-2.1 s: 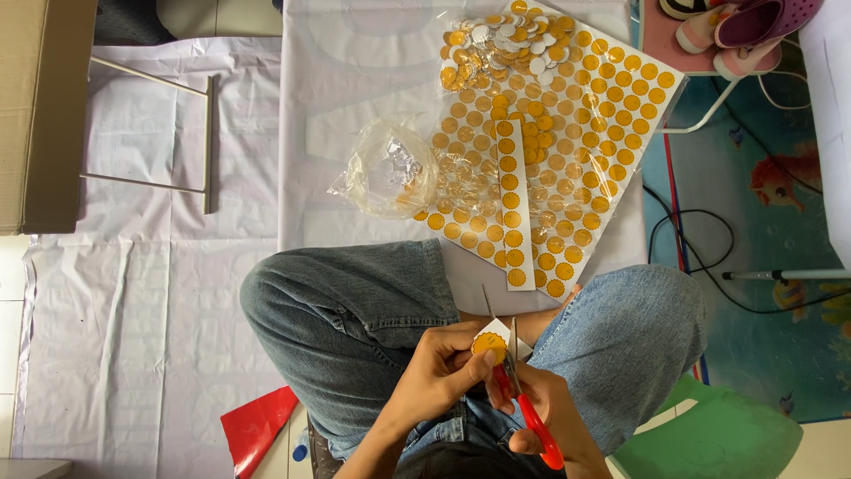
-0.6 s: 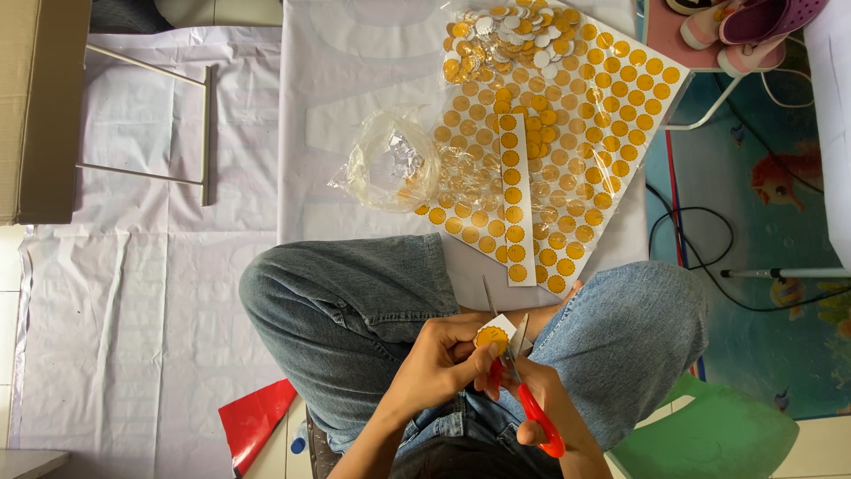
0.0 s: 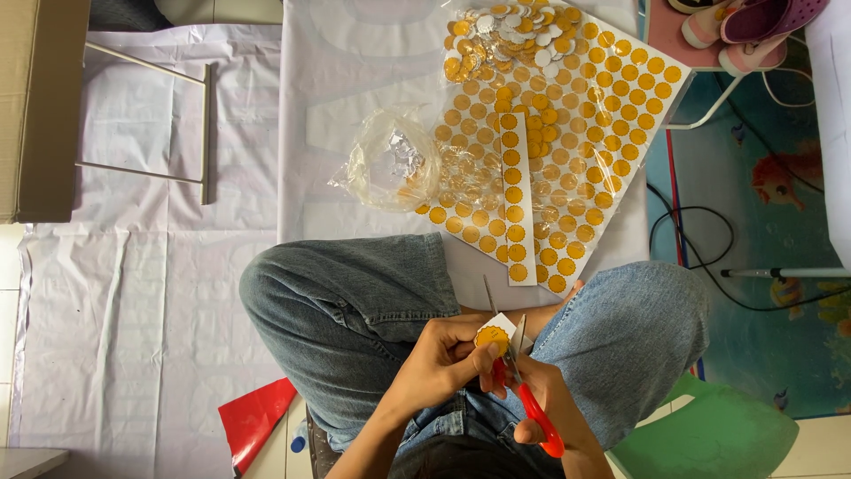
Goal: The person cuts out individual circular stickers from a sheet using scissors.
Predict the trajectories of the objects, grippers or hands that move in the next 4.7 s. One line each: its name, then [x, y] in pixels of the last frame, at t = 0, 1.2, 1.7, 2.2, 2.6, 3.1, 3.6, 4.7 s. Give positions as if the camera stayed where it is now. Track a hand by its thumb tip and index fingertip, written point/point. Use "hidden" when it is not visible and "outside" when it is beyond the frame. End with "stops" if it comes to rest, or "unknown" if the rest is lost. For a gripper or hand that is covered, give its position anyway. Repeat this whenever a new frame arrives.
right hand: [523, 431]/[490, 381] [520, 431]/[494, 390] [516, 432]/[501, 390] [515, 428]/[506, 389] [516, 429]/[506, 389] [511, 426]/[505, 391] [506, 421]/[495, 385] [493, 424]/[480, 381]

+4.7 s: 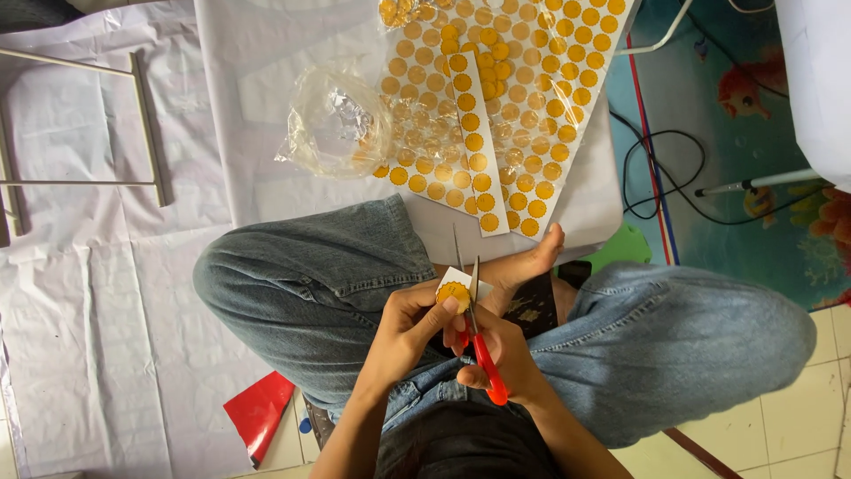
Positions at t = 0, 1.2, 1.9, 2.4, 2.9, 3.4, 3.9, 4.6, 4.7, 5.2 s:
red-handled scissors: [473, 326] [452, 323] [463, 310] [480, 278] [466, 269] [471, 263] [467, 270] stops
yellow round sticker on white backing: [455, 293] [432, 286] [440, 272] [456, 253] [447, 239] [453, 234] [449, 241] stops
left hand: [460, 298]/[459, 333] [435, 291]/[439, 324] [435, 273]/[443, 305] [451, 257]/[444, 294] [448, 245]/[457, 273] [453, 237]/[458, 271] [451, 247]/[427, 282] stops
right hand: [468, 378]/[455, 338] [442, 371]/[431, 332] [460, 357]/[441, 324] [486, 344]/[435, 249] [466, 317]/[437, 272] [471, 304]/[438, 255] [467, 315]/[432, 256] stops

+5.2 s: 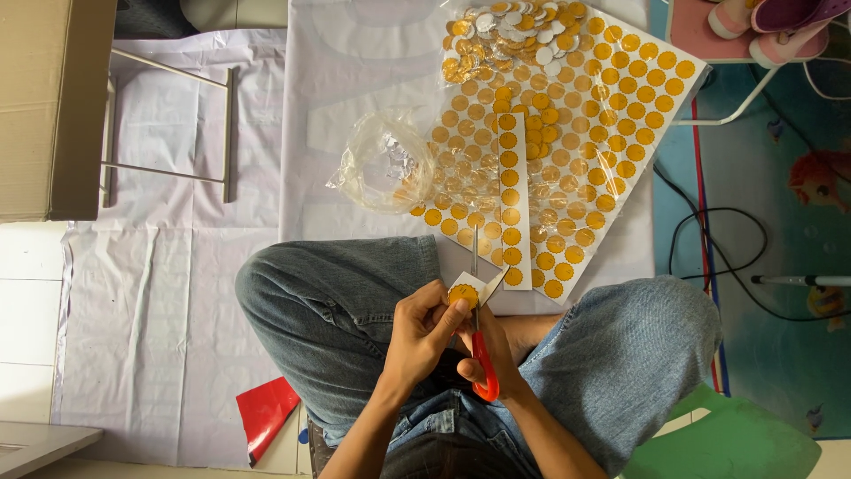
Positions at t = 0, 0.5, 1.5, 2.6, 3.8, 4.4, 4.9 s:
red-handled scissors: [476, 323] [477, 323] [466, 324] [460, 336] [475, 340] stops
yellow round sticker on white backing: [465, 293] [466, 295] [448, 293] [439, 302] [448, 307] stops
left hand: [464, 298]/[438, 327] [466, 300]/[440, 328] [447, 300]/[436, 321] [439, 302]/[407, 328] [443, 308]/[434, 329] [446, 309]/[439, 329] [449, 313]/[433, 328]
right hand: [464, 368]/[446, 301] [461, 367]/[447, 306] [462, 373]/[435, 316] [465, 390]/[442, 347] [471, 392]/[458, 350] [469, 391]/[451, 342] [466, 404]/[457, 343]

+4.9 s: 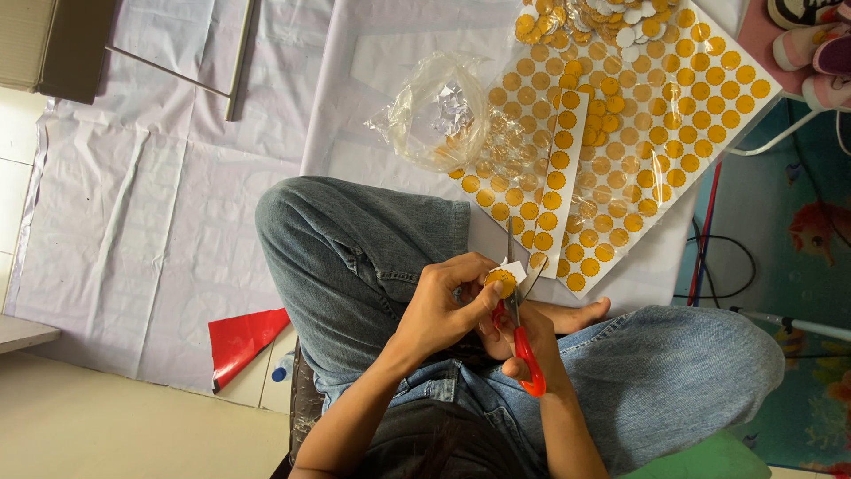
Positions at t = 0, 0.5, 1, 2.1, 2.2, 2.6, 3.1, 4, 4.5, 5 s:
right hand: [500, 381]/[489, 318] [503, 383]/[495, 327] [513, 377]/[497, 343] [515, 380]/[483, 326] [516, 379]/[485, 327] [513, 378]/[494, 341] [508, 373]/[489, 332] stops

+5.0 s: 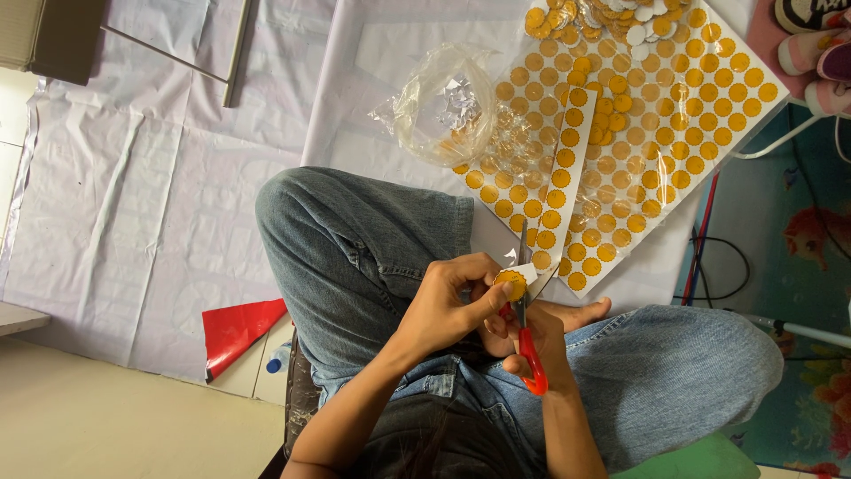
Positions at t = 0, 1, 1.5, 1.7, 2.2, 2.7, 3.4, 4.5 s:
left hand: [511, 286]/[487, 304] [518, 291]/[496, 311] [517, 298]/[503, 316] [518, 299]/[504, 316] [505, 282]/[484, 304] stops
right hand: [509, 367]/[500, 331] [502, 357]/[507, 323] [484, 359]/[502, 321] [484, 353]/[502, 318] [493, 354]/[493, 328] [494, 358]/[494, 330] [496, 387]/[492, 325] [493, 374]/[504, 335]

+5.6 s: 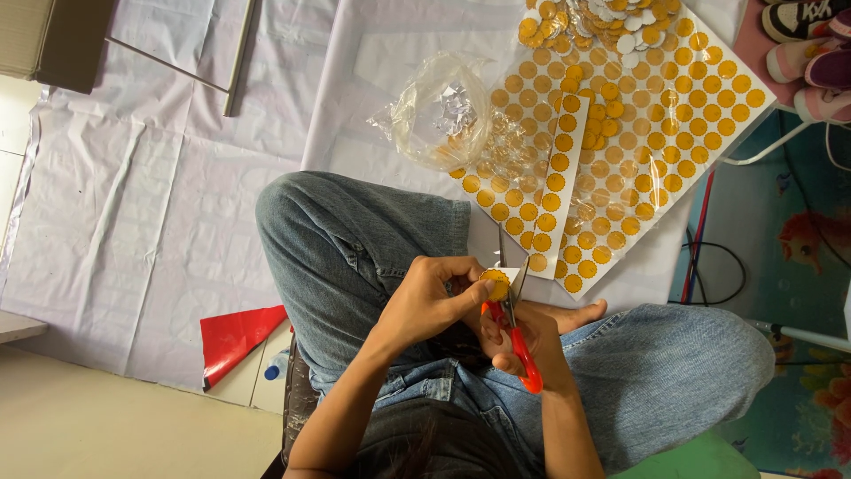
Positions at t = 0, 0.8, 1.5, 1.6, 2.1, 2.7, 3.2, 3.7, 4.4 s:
left hand: [488, 286]/[477, 300] [488, 285]/[478, 297] [506, 282]/[496, 287] [506, 281]/[494, 293] [513, 286]/[495, 306] [512, 287]/[504, 308] [517, 291]/[509, 315] [501, 279]/[495, 291] [501, 278]/[497, 298]
right hand: [486, 376]/[498, 335] [483, 371]/[495, 337] [483, 369]/[490, 318] [482, 367]/[490, 315] [496, 377]/[489, 314] [496, 379]/[495, 325] stops

